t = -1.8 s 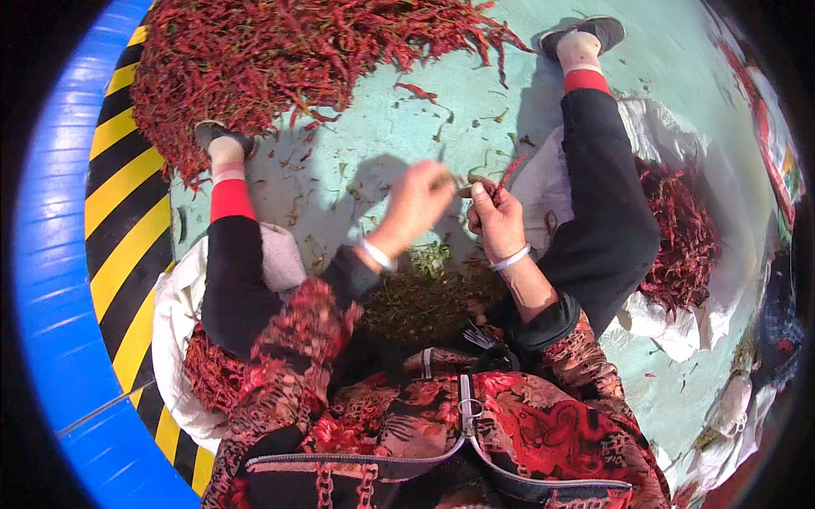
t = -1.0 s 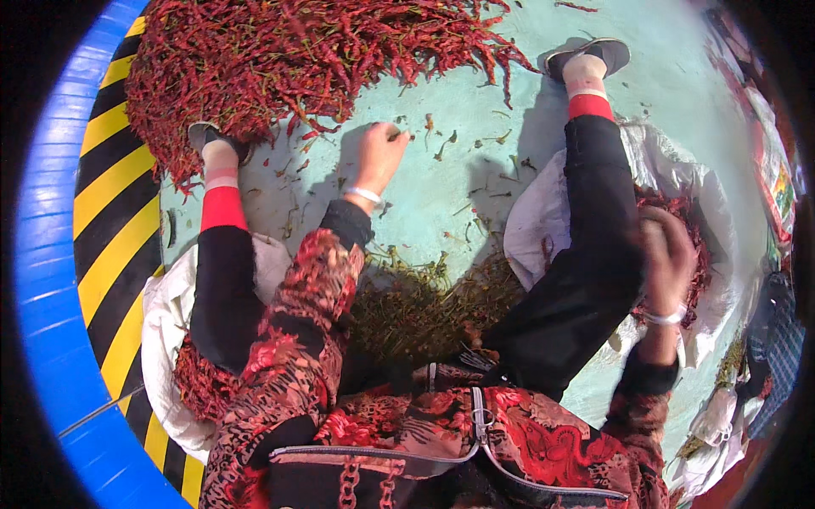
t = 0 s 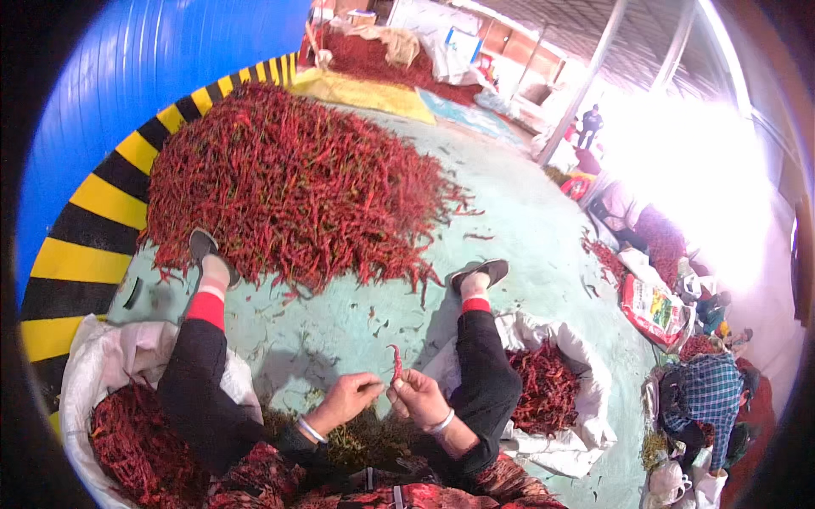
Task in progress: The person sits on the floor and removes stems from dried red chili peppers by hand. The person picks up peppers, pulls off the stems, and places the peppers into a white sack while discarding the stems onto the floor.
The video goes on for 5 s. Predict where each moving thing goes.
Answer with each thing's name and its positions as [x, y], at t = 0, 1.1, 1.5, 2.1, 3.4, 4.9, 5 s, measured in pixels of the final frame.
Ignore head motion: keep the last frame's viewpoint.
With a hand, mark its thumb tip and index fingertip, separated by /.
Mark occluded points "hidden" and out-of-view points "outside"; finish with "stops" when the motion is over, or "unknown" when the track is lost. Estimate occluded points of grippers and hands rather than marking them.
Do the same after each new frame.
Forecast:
handful of dried red chilies: hidden hidden hidden [329, 250] [364, 317] stops
dried red chili pepper: hidden hidden hidden hidden hidden [358, 339] [368, 363]
left hand: [381, 390]/[377, 389] [316, 372]/[308, 351] [316, 368]/[315, 356] [313, 356]/[305, 339] [329, 384]/[329, 371] [343, 342]/[343, 335] [368, 360]/[370, 351]
right hand: [394, 384]/[391, 384] [363, 384]/[368, 361] [367, 368]/[363, 353] [328, 247]/[326, 213] [380, 381]/[366, 364] [368, 357]/[368, 345] [366, 359]/[365, 346]

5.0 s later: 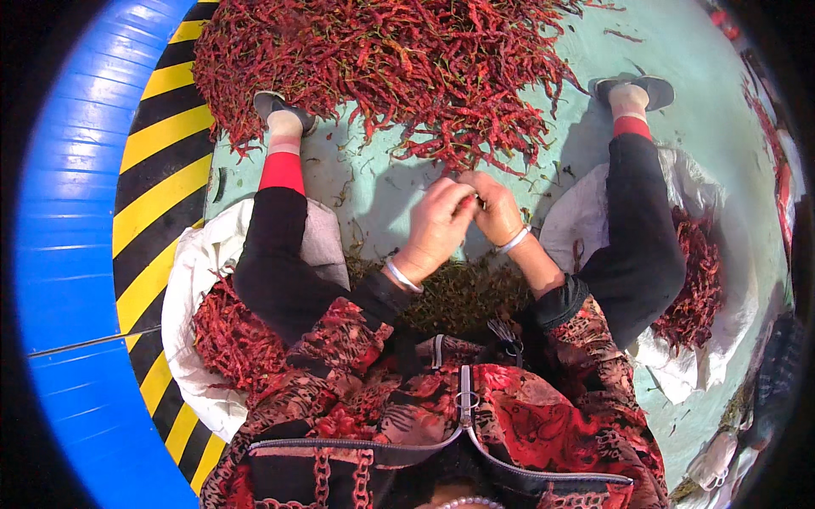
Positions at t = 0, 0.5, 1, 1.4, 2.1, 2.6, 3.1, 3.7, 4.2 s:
dried red chili pepper: [469, 200] [484, 225] [520, 202] [506, 210] [514, 190] hidden hidden hidden hidden
orange-red dried chili pepper: hidden hidden [406, 54] [405, 104] [476, 181] [496, 186] [523, 176] [510, 180] [530, 174]
dried red chili pepper: hidden hidden hidden hidden hidden hidden hidden [405, 80] [483, 186]
left hand: [467, 196]/[468, 184] [464, 231]/[463, 229] [393, 60]/[396, 52] [393, 106]/[391, 100] [466, 200]/[468, 185] [466, 217]/[465, 214] [444, 128]/[449, 120] [416, 85]/[414, 83] [473, 195]/[478, 181]
right hand: [467, 192]/[464, 175] [466, 217]/[468, 213] [484, 194]/[479, 203] [471, 200]/[470, 215] [486, 184]/[480, 183] [474, 201]/[471, 201] [500, 187]/[499, 190] [491, 186]/[490, 196] [503, 183]/[498, 193]

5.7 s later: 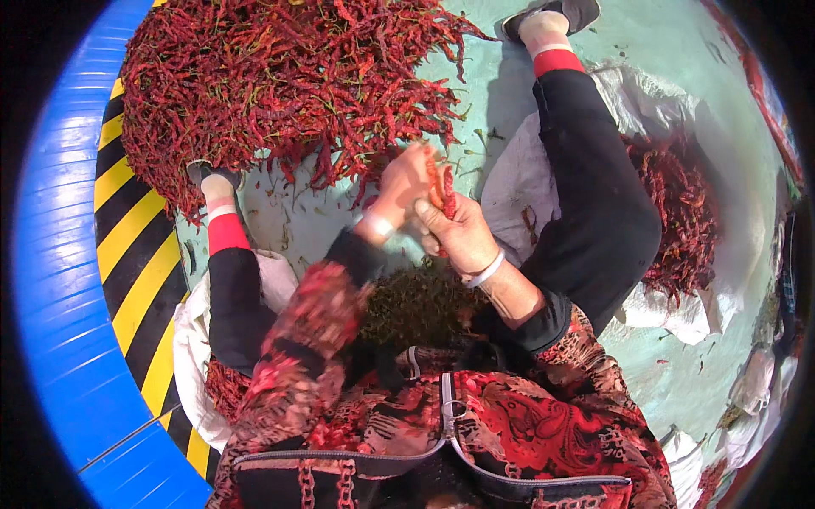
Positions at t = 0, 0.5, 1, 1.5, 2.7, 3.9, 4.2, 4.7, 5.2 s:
handful of dried red chilies: [382, 134] [382, 134] [382, 134] [382, 134] [382, 134] [377, 142] [369, 154] hidden hidden
orange-red dried chili pepper: [437, 185] [442, 185] [421, 187] [421, 189] [424, 187] hidden hidden hidden hidden
dried red chili pepper: hidden hidden hidden [335, 162] [405, 193] hidden hidden hidden hidden
left hand: [441, 178]/[436, 167] [378, 181]/[380, 179] [431, 286]/[434, 284] [344, 162]/[335, 161] [347, 233]/[343, 217] [384, 156]/[382, 126] [347, 200]/[352, 184] [373, 151]/[380, 132] [317, 208]/[321, 194]
right hand: [426, 201]/[422, 215] [411, 206]/[414, 209] [408, 209]/[412, 211] [414, 210]/[422, 216] [406, 210]/[410, 208] [711, 204]/[719, 186] [543, 179]/[541, 157] [442, 240]/[439, 223] [449, 244]/[444, 225]

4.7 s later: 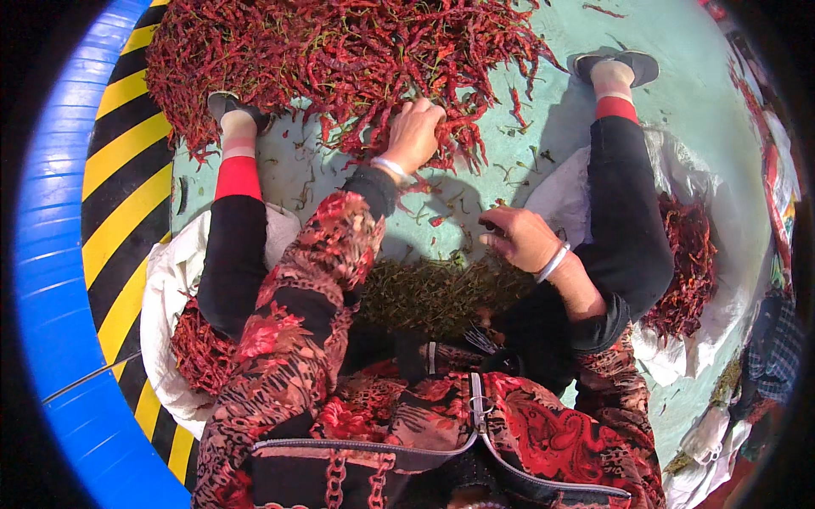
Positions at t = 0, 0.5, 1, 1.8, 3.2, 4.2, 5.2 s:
dried red chili pepper: hidden hidden hidden hidden [453, 175] [453, 223] [459, 216]
left hand: [430, 133]/[442, 116] [357, 172]/[367, 158] [370, 177]/[367, 158] [398, 163]/[399, 153] [442, 227]/[444, 225] [441, 150]/[447, 135] [404, 125]/[405, 122]
right hand: [488, 239]/[487, 221] [491, 244]/[489, 224] [494, 236]/[493, 217] [484, 246]/[482, 228] [451, 182]/[452, 187] [438, 229]/[440, 225] [439, 217]/[446, 226]

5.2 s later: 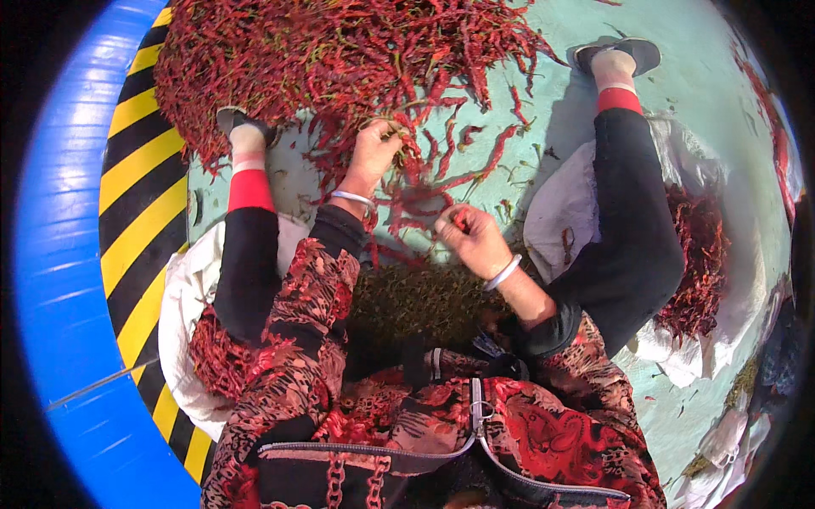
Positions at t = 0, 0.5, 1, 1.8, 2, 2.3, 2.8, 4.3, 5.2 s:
dried red chili pepper: [460, 220] [474, 165] [501, 181] [497, 205] [499, 216] [501, 206] [486, 199] hidden hidden
dried red chili pepper: [405, 137] [431, 158] [456, 183] hidden hidden hidden hidden hidden hidden
dried red chili pepper: hidden hidden hidden hidden [439, 97] [439, 86] [447, 193] hidden hidden
left hand: [403, 133]/[404, 130] [420, 167]/[420, 157] [427, 174]/[426, 148] [410, 236]/[427, 235] [443, 131]/[434, 132] [439, 106]/[435, 102] [445, 213]/[449, 193] [377, 128]/[383, 129] [367, 252]/[360, 238]
right hand: [440, 223]/[448, 231] [445, 163]/[443, 163] [477, 170]/[477, 169] [487, 207]/[486, 210] [476, 207]/[479, 215] [484, 200]/[482, 204] [459, 200]/[454, 211] [511, 249]/[511, 228] [446, 302]/[444, 286]

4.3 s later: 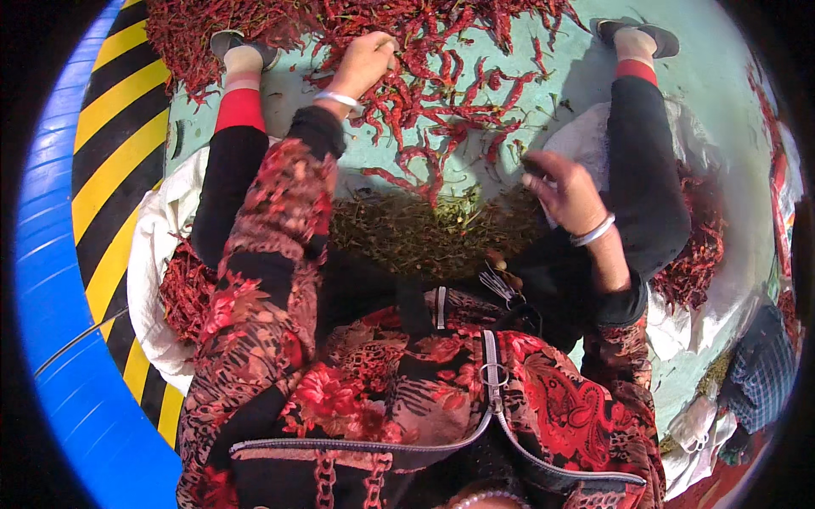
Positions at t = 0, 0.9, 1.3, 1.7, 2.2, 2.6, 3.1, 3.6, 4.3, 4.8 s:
dried red chili pepper: hidden [375, 118] [370, 146] [464, 179] [431, 178] [499, 179] [547, 164] [534, 163] [452, 211] [567, 180]
dried red chili pepper: hidden hidden [431, 182] [431, 182] [437, 171] [453, 189] [503, 161] [490, 172] [423, 214] [574, 179]
left hand: [393, 50]/[397, 53] [362, 180]/[355, 165] [358, 170]/[355, 156] [449, 236]/[443, 238] [410, 244]/[414, 227] [443, 229]/[445, 225] [453, 290]/[468, 283] [435, 172]/[430, 168] [441, 218]/[444, 212] [451, 211]/[461, 191]
right hand: [528, 183]/[529, 162] [449, 234]/[447, 217] [445, 228]/[446, 212] [450, 219]/[456, 212] [440, 194]/[455, 185] [450, 216]/[447, 214] [494, 179]/[491, 189] [485, 188]/[488, 197] [459, 222]/[454, 213] [527, 187]/[519, 175]

